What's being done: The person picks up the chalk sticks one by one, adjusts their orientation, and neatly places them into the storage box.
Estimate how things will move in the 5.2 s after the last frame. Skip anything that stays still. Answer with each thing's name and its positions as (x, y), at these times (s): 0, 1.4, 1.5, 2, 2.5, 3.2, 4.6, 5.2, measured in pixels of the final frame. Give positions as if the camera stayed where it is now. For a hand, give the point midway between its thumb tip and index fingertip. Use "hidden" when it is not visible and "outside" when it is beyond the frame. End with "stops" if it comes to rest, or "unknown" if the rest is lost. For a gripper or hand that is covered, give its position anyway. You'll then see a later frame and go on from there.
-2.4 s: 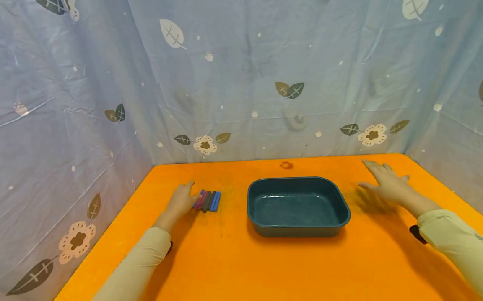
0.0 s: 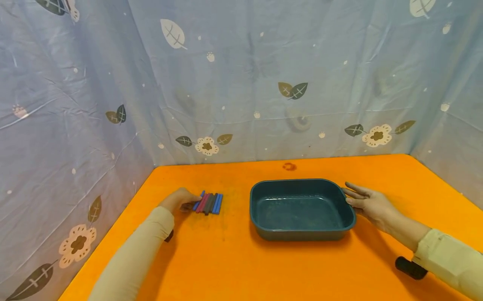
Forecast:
blue chalk stick: (199, 201) (204, 199) (207, 199) (224, 200) (238, 198) (260, 195) (296, 190) (309, 188)
left hand: (199, 201) (203, 197) (208, 198) (226, 200) (239, 197) (263, 195) (299, 190) (313, 187)

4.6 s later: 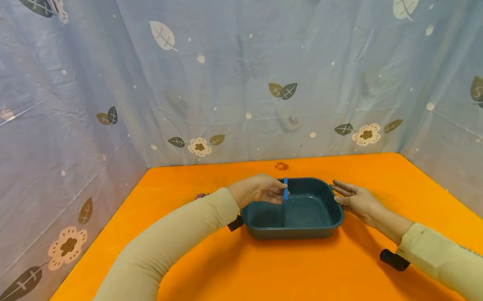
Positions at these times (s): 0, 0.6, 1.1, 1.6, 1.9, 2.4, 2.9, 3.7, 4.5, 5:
blue chalk stick: (285, 189) (298, 186) (308, 189) (314, 199) (316, 204) (319, 208) stops
left hand: (289, 189) (303, 186) (312, 190) (319, 199) (319, 204) (319, 207) (312, 187) (280, 182) (249, 187) (229, 187)

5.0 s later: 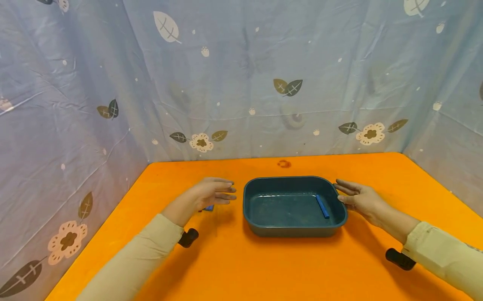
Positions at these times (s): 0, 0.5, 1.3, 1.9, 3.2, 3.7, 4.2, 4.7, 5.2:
pink chalk stick: (197, 200) (197, 200) (197, 200) (197, 200) hidden hidden (199, 197) (214, 197) (228, 196)
left hand: (233, 185) (220, 188) (196, 187) (190, 192) unknown

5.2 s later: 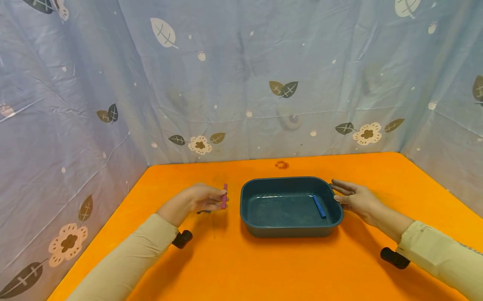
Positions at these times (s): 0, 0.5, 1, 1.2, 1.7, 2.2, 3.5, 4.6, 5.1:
pink chalk stick: (225, 196) (240, 194) (249, 192) (252, 191) (261, 190) (275, 185) (299, 191) (312, 205) (315, 207)
left hand: (227, 195) (243, 192) (253, 190) (256, 190) (264, 188) (278, 184) (304, 191) (314, 204) (310, 201)

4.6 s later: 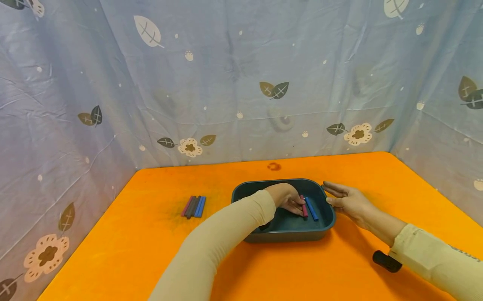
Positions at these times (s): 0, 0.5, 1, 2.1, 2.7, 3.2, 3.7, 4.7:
left hand: (307, 206) (302, 203) (288, 188) (237, 188) (215, 190) (202, 193) (188, 195) (180, 199)

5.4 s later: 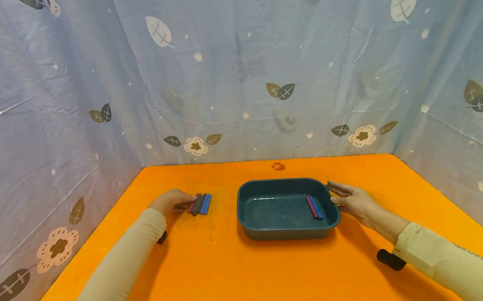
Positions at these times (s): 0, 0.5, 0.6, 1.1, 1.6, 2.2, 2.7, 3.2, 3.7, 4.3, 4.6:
pink chalk stick: (193, 203) (193, 203) (192, 203) (190, 202) (189, 196) (195, 194) (207, 193) (223, 193) (240, 193) (258, 192) (268, 193)
left hand: (196, 202) (196, 201) (196, 201) (194, 199) (192, 192) (198, 190) (210, 190) (226, 190) (243, 190) (261, 190) (271, 190)

